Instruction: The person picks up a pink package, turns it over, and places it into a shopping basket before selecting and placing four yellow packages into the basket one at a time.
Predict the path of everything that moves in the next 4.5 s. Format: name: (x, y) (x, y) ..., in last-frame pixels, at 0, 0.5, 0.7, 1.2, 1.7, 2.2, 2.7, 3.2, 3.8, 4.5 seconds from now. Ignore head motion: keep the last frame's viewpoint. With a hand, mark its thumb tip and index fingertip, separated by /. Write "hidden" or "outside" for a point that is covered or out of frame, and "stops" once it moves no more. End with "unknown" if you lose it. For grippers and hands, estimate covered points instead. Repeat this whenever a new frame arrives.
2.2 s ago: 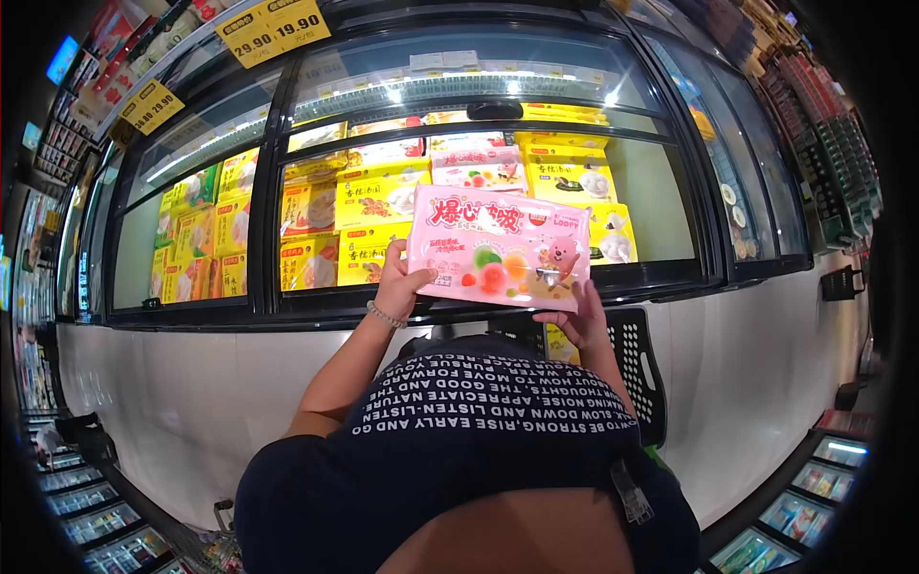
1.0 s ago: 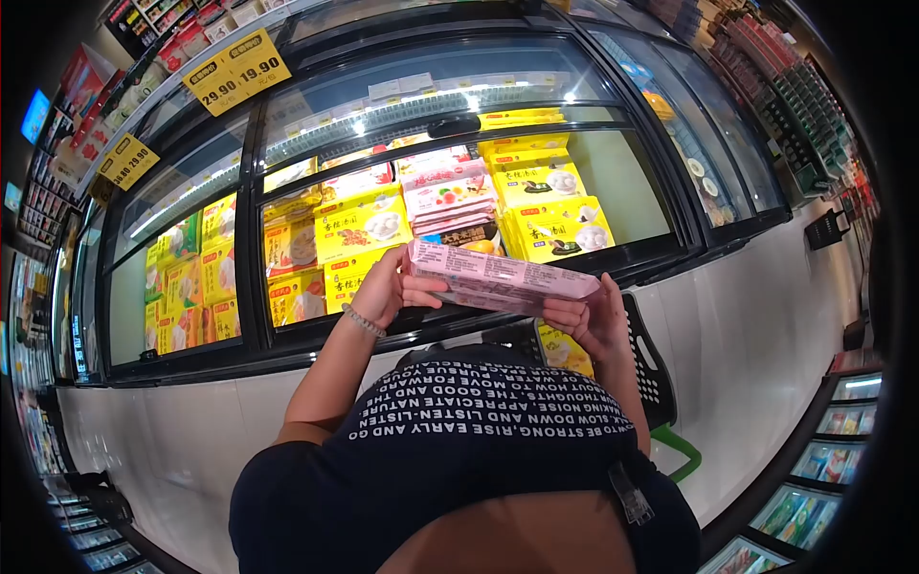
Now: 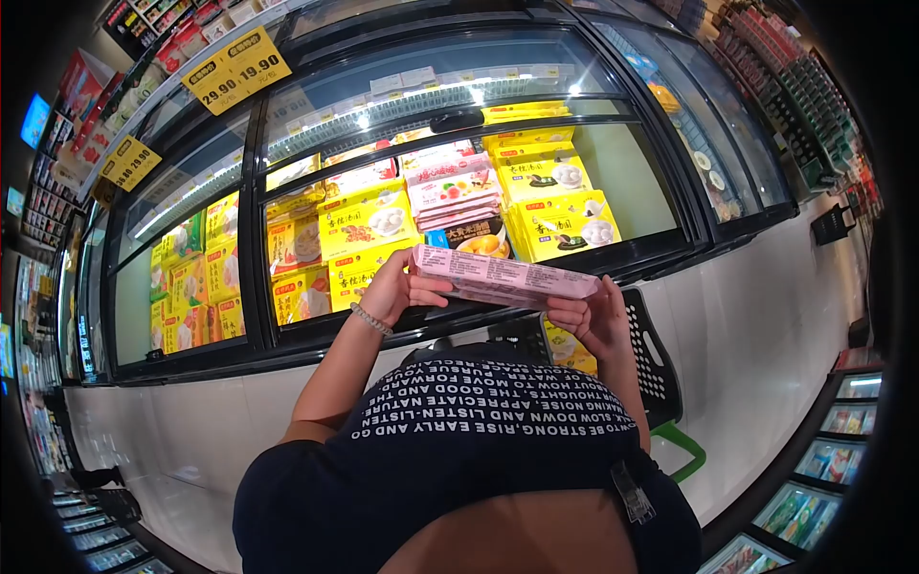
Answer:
pink dumpling package: (505, 277) (510, 280) (533, 282) (627, 313) (618, 378) (582, 382) (558, 336) stops
yellow peanut dumpling package: (362, 274) (362, 274) (362, 274) (362, 274) (362, 274) (362, 274) (362, 274) (362, 274) (362, 274) (391, 290)
left hand: (410, 250)/(440, 260) (419, 250)/(447, 261) (450, 258)/(468, 255) (556, 312)/(567, 284) (566, 362)/(576, 353) (566, 353)/(573, 346) (522, 321)/(524, 313) (407, 294)/(409, 288) (344, 262)/(347, 264) (349, 293)/(351, 297)
right hand: (607, 275)/(562, 281) (612, 278)/(574, 283) (625, 289)/(607, 291) (684, 362)/(696, 340) (630, 401)/(632, 396) (581, 390)/(580, 390) (595, 327)/(589, 324) (563, 277)/(559, 268) (480, 266)/(480, 261) (486, 267)/(482, 262)

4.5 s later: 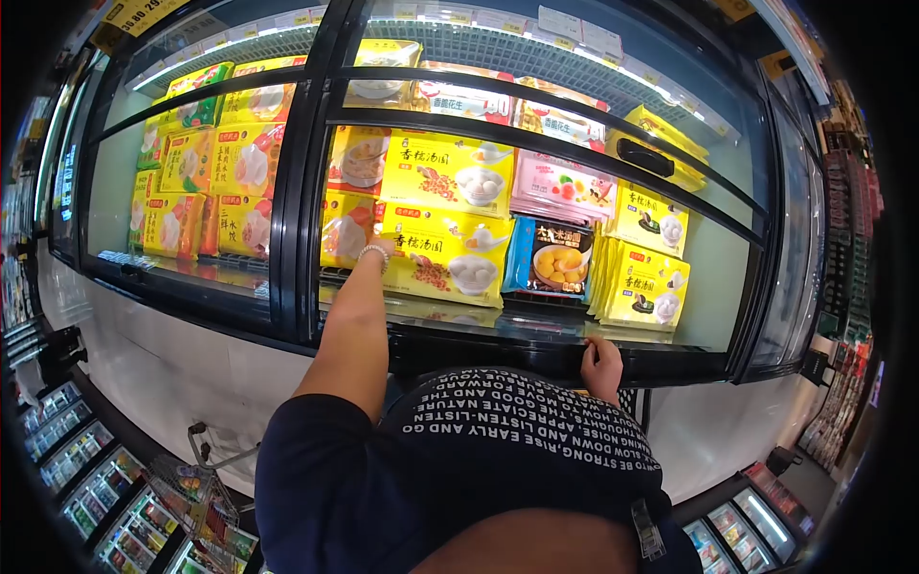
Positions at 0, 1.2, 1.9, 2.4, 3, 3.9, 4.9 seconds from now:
yellow peanut dumpling package: (445, 254) (508, 290) (531, 323) (536, 321) (539, 322) (535, 314) (546, 335)
left hand: (396, 242)/(394, 242) (442, 308)/(448, 273) (476, 353)/(482, 328) (472, 356)/(479, 331) (471, 360)/(479, 337) (468, 340)/(474, 314) (451, 348)/(474, 339)
right hand: (592, 345)/(591, 338) (607, 336)/(602, 328) (619, 336)/(607, 321) (610, 340)/(611, 314) (610, 337)/(612, 312) (607, 334)/(605, 313) (630, 328)/(611, 329)

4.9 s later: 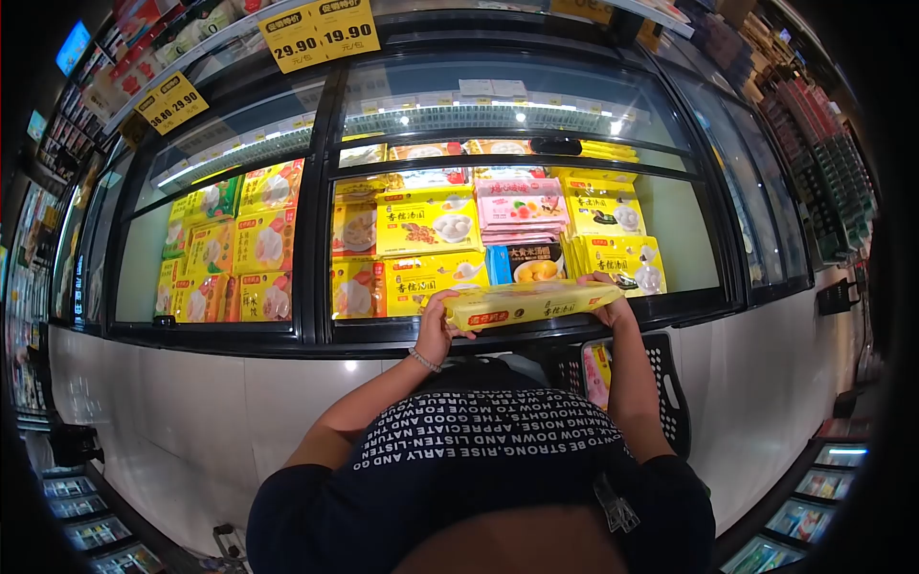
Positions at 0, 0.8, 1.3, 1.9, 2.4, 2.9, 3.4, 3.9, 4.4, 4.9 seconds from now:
yellow peanut dumpling package: (528, 304) (526, 300) (524, 298) (521, 298) (521, 306) (589, 321) (625, 410) (613, 423) (617, 391) (615, 373)
left hand: (438, 300)/(457, 294) (457, 312)/(452, 289) (453, 309)/(446, 284) (454, 307)/(442, 284) (438, 302)/(453, 286) (557, 319)/(563, 295) (600, 360)/(620, 330) (601, 356)/(621, 331) (609, 351)/(619, 332) (610, 339)/(615, 330)
right hand: (597, 271)/(581, 279) (594, 270)/(578, 281) (595, 269)/(574, 280) (594, 270)/(575, 283) (604, 284)/(589, 288) (641, 372)/(645, 356) (642, 456)/(636, 444) (616, 428)/(616, 425) (614, 407)/(614, 407) (642, 387)/(638, 384)

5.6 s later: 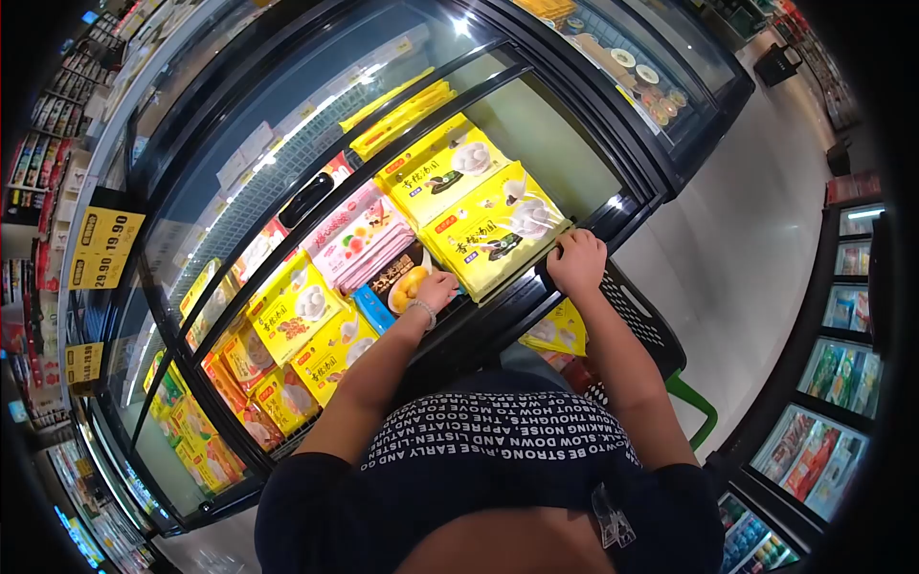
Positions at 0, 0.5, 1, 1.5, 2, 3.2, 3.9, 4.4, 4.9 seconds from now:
yellow black-sesame dumpling package: (495, 228) (497, 227) (505, 225) (466, 255) (371, 363) (405, 393) stops
left hand: (454, 276)/(457, 280) (472, 262)/(472, 272) (484, 251)/(486, 247) (413, 291)/(423, 278) (346, 404)/(349, 377) (371, 430)/(368, 411) (364, 429)/(367, 406) (362, 425)/(364, 407) (357, 418)/(362, 408)
right hand: (558, 248)/(561, 241) (560, 247)/(561, 242) (564, 249)/(564, 246) (562, 249)/(563, 248) (550, 253)/(555, 248) (452, 338)/(447, 319) (455, 334)/(446, 317) stops

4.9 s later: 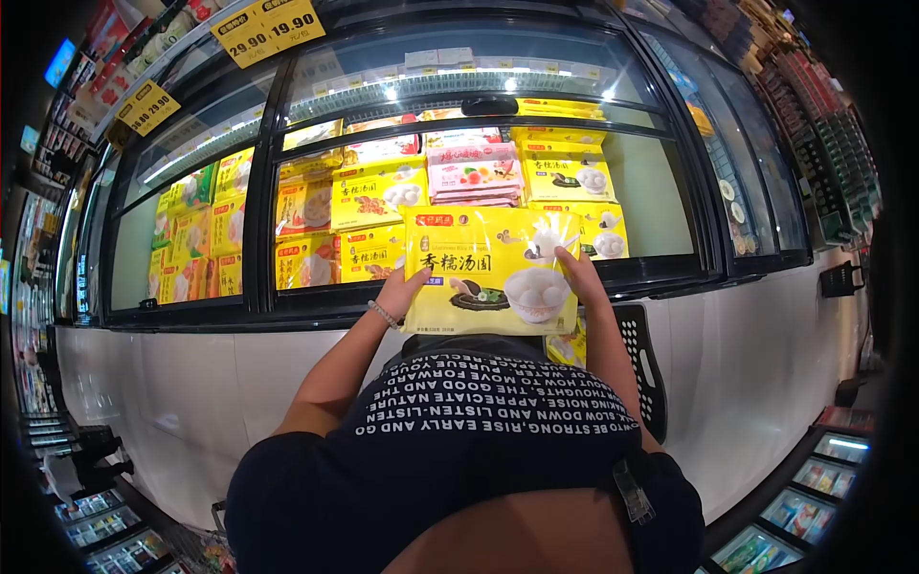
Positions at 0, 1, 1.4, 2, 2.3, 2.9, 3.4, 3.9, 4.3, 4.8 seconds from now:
yellow black-sesame dumpling package: (491, 270) (484, 272) (481, 269) (555, 299) (603, 361) (586, 392) (582, 355) stops
left hand: (429, 271)/(432, 270) (426, 268)/(430, 268) (425, 267)/(429, 264) (540, 274)/(545, 265) (590, 327)/(605, 304) (546, 294)/(552, 289) (528, 292)/(532, 289) (524, 296)/(527, 295) (519, 261)/(523, 261) (499, 123)/(487, 95)
right hand: (558, 249)/(551, 245) (558, 255)/(555, 246) (564, 262)/(562, 249) (641, 346)/(637, 334) (664, 422)/(662, 410) (627, 423)/(620, 422) (587, 385)/(583, 382) (595, 316)/(594, 308) (551, 266)/(554, 262) (551, 267)/(556, 267)

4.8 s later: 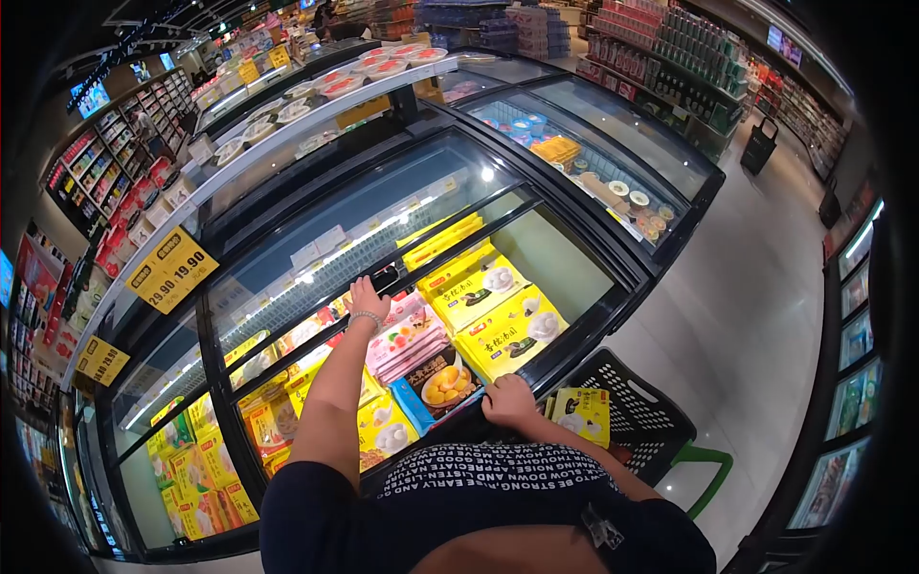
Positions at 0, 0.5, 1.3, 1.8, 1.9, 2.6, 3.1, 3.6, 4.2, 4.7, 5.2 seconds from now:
sliding glass freezer lid: (345, 251) (365, 278) (407, 334) (399, 357) (411, 352) (478, 337) stops
black shopping basket with green handle: (610, 423) (610, 423) (610, 423) (610, 423) (610, 423) (610, 423) (610, 430) (613, 435) (617, 442) (626, 458) (611, 476)
left hand: (387, 297)/(366, 276) (404, 322)/(378, 307) (476, 447)/(455, 410) (467, 452)/(454, 408) (467, 453)/(453, 408) (532, 477)/(527, 451) (699, 517)/(702, 490) (696, 507)/(697, 486) (716, 483)/(707, 469) (750, 453)/(738, 445) (738, 424)/(727, 424)
right hand: (488, 397)/(493, 394) (489, 398)/(487, 383) (486, 397)/(487, 385) (541, 477)/(543, 469) (556, 496)/(559, 489) (629, 572)/(629, 566) outside (736, 499)/(744, 484) (737, 445)/(738, 442) (743, 424)/(739, 424) (727, 402)/(724, 405)

